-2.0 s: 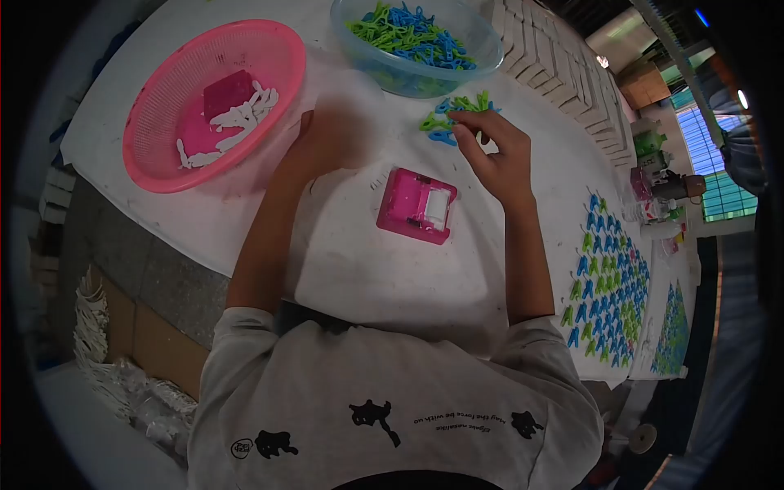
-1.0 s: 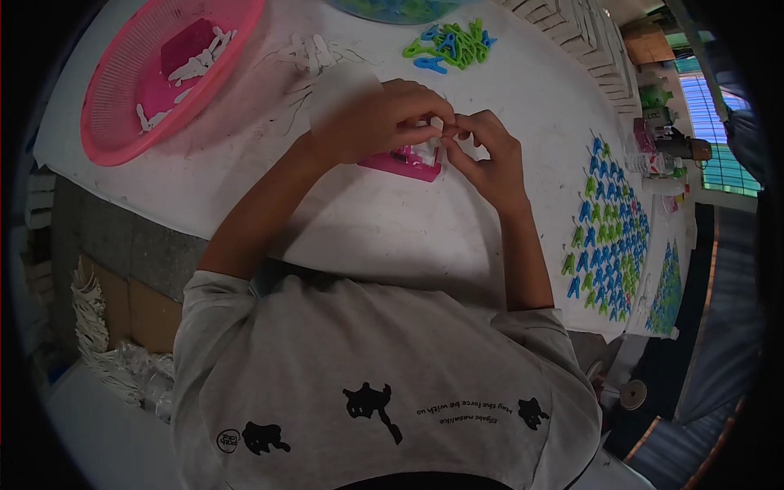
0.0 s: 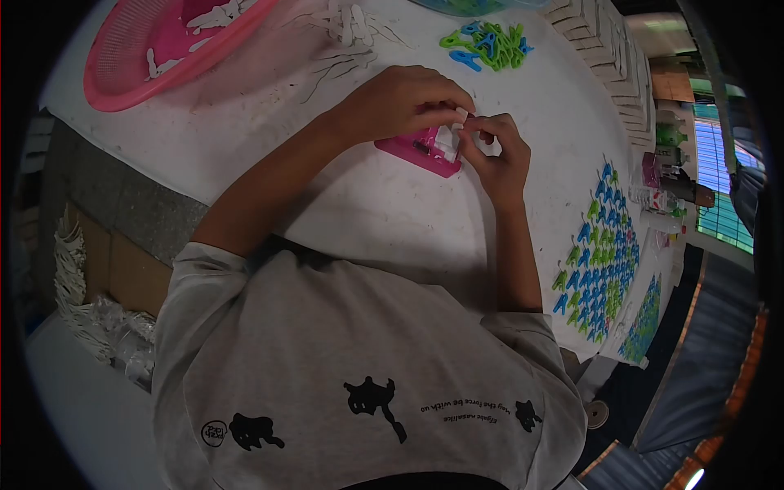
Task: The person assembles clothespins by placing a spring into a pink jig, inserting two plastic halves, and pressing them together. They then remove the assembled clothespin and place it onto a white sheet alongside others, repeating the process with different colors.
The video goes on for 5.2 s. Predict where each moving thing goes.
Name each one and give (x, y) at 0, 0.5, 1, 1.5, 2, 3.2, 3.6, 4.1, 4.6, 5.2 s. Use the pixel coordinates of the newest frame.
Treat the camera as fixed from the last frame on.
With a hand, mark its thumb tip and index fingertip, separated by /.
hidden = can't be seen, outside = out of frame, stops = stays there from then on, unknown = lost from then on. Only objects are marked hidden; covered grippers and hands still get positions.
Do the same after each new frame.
blue clothespin: (466, 59) (466, 59) (466, 59) (466, 59) (466, 59) (490, 113) (474, 112) (477, 111) (477, 111) (482, 127)
white strip on a thin wire: (459, 118) (453, 124) (457, 130) (473, 137) (466, 117) (454, 93) (454, 109) (460, 103) (459, 103) (468, 108)
left hand: (459, 120)/(463, 110) (439, 121)/(444, 113) (436, 128)/(442, 120) (447, 130)/(447, 126) (442, 129)/(445, 120) (447, 82)/(452, 73) (452, 94)/(457, 87) (450, 95)/(455, 90) (451, 97)/(456, 91) (453, 107)/(456, 100)
right hand: (460, 135)/(470, 122) (463, 142)/(464, 129) (465, 152)/(465, 136) (491, 149)/(482, 132) (462, 120)/(468, 83) (499, 130)/(500, 111) (483, 128)/(484, 111) (483, 127)/(487, 108) (482, 129)/(487, 109) (486, 142)/(501, 120)

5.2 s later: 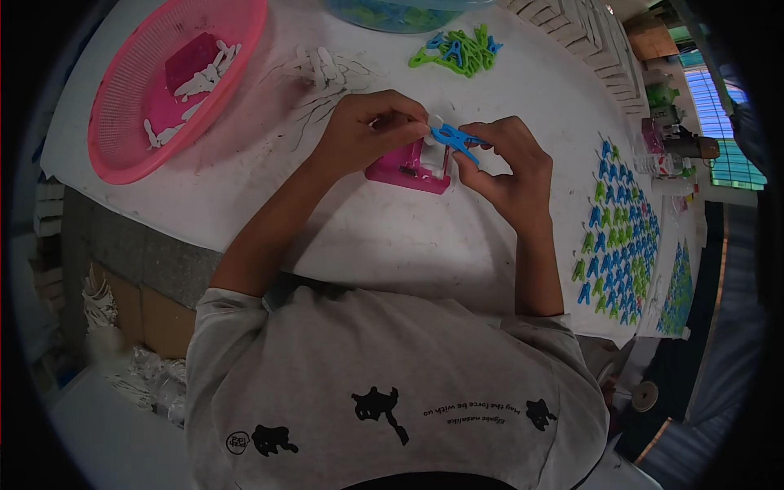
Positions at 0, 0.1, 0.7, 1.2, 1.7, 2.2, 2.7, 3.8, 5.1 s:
blue clothespin: (454, 140) (455, 141) (452, 137) (444, 138) (444, 141) (442, 143) (443, 146) (464, 156) (566, 148)
white strip on a thin wire: (434, 126) (434, 129) (418, 133) (413, 138) (412, 141) (412, 143) (417, 151) (441, 161) (564, 134)
left hand: (420, 129)/(422, 122) (422, 130)/(422, 122) (423, 130)/(424, 123) (419, 134)/(418, 128) (417, 136)/(416, 128) (391, 105)/(396, 98) (390, 106)/(395, 101) (392, 108)/(395, 102) (399, 108)/(403, 102)
right hand: (457, 155)/(464, 131) (458, 156)/(466, 131) (445, 150)/(450, 128) (441, 146)/(443, 126) (442, 148)/(442, 128) (443, 149)/(437, 130) (447, 151)/(441, 133) (469, 162)/(463, 147) (552, 159)/(557, 138)

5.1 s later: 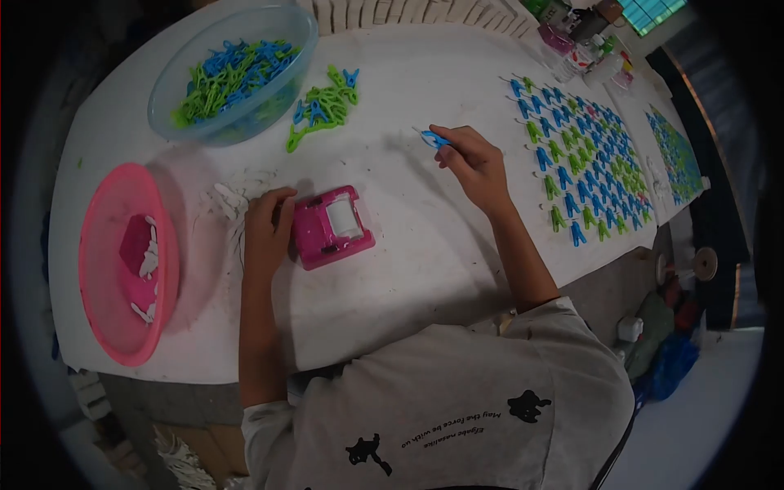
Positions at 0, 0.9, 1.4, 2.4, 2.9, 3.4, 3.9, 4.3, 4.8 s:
blue clothespin: (436, 141) (485, 78) (487, 78) (497, 75) stops
white strip on a thin wire: (420, 134) (475, 73) (477, 71) (489, 68) (490, 68) (481, 69) stops
left hand: (291, 202)/(293, 193) (289, 202)/(292, 196) (289, 202)/(292, 196) (290, 202)/(292, 197) (290, 203)/(292, 198) (247, 198)/(243, 188) (256, 214)/(247, 197) (244, 215)/(232, 200) (258, 207)/(252, 190)
right hand: (442, 152)/(433, 132) (482, 82)/(491, 80) (484, 86)/(490, 90) (498, 83)/(498, 88) (499, 83)/(498, 89) (435, 80)/(432, 99) (423, 98)/(425, 123) (376, 131)/(388, 124) (335, 176)/(334, 166)

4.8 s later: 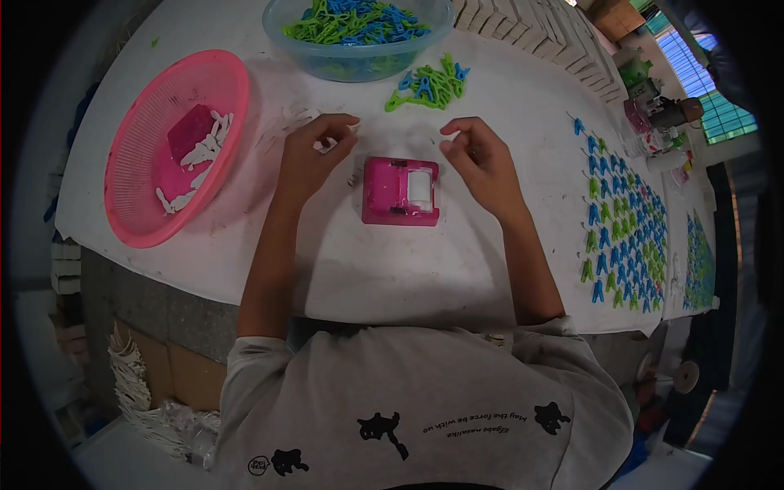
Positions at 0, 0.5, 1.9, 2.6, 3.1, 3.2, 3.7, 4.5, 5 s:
green clothespin: hidden hidden hidden hidden hidden hidden (453, 107) (437, 159) (428, 163)
white strip on a thin wire: (326, 143) (419, 168) (415, 182) (410, 173) (407, 166) (394, 158) (388, 149) (397, 158) (406, 165)
left hand: (349, 143)/(351, 125) (402, 178)/(410, 161) (398, 186)/(397, 179) (404, 187)/(398, 181) (403, 179)/(402, 169) (394, 167)/(396, 161) (383, 155)/(385, 155) (389, 156)/(389, 148) (397, 166)/(398, 156)
right hand: (445, 146)/(446, 137) (439, 177)/(439, 166) (440, 192)/(431, 183) (408, 176)/(398, 155) (436, 137)/(436, 99) (442, 109)/(448, 82) (441, 112)/(447, 96) (449, 169)/(442, 150) (436, 174)/(431, 153)

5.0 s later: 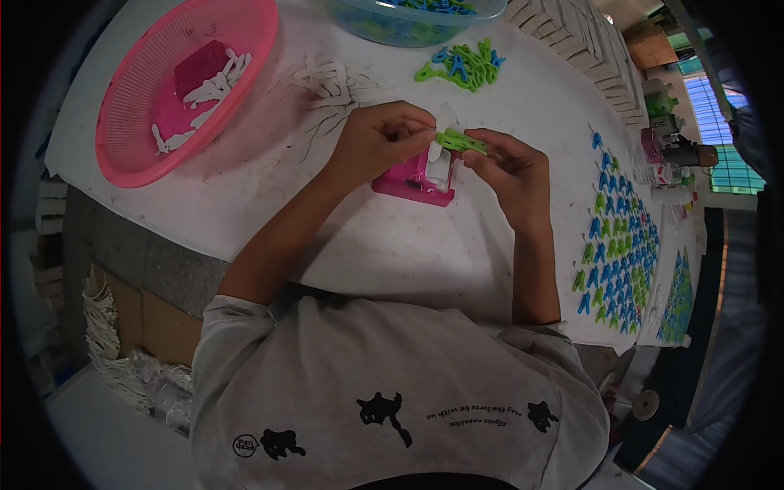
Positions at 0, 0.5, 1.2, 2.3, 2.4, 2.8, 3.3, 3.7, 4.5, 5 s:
green clothespin: (461, 142) (461, 141) (460, 141) (463, 153) (467, 158) (462, 156) (456, 159) (459, 160) (472, 169) (476, 173)
white strip on a thin wire: (437, 140) (439, 138) (439, 136) (441, 148) (445, 149) (442, 152) (436, 159) (439, 165) (454, 173) (460, 176)
left hand: (428, 138)/(431, 128) (429, 141)/(431, 128) (426, 141)/(430, 128) (430, 149)/(433, 139) (430, 151)/(433, 142) (402, 121)/(406, 111) (403, 121)/(405, 111) (402, 120)/(403, 110) stops
right hand: (467, 155)/(466, 133) (466, 155)/(466, 131) (464, 155)/(464, 131) (451, 162)/(457, 145) (454, 162)/(461, 144) (447, 160)/(454, 142) (446, 166)/(444, 149) (449, 168)/(444, 151) (468, 176)/(461, 161) (477, 179)/(470, 164)

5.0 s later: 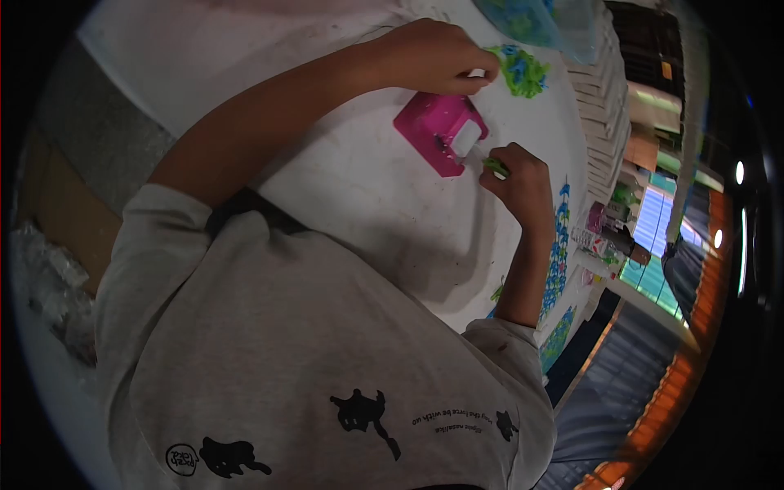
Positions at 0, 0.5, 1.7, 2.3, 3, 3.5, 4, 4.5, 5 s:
green clothespin: (495, 167) (552, 171) (555, 178) (558, 181) (561, 181) (563, 182) (562, 177) stops
white strip on a thin wire: (478, 160) (547, 161) (553, 166) (559, 169) (561, 170) (563, 171) (563, 167) stops
left hand: (478, 82)/(479, 76) (477, 85)/(485, 80) (466, 47)/(466, 45) (465, 48)/(465, 47) (464, 47)/(466, 46) (463, 47)/(464, 46) stops
right hand: (491, 172)/(495, 157) (557, 173)/(554, 173) (552, 186)/(551, 191) (556, 187)/(554, 190) (557, 186)/(556, 190) (559, 189)/(557, 191) (559, 186)/(557, 188) (560, 189)/(559, 193) (565, 193)/(560, 196)

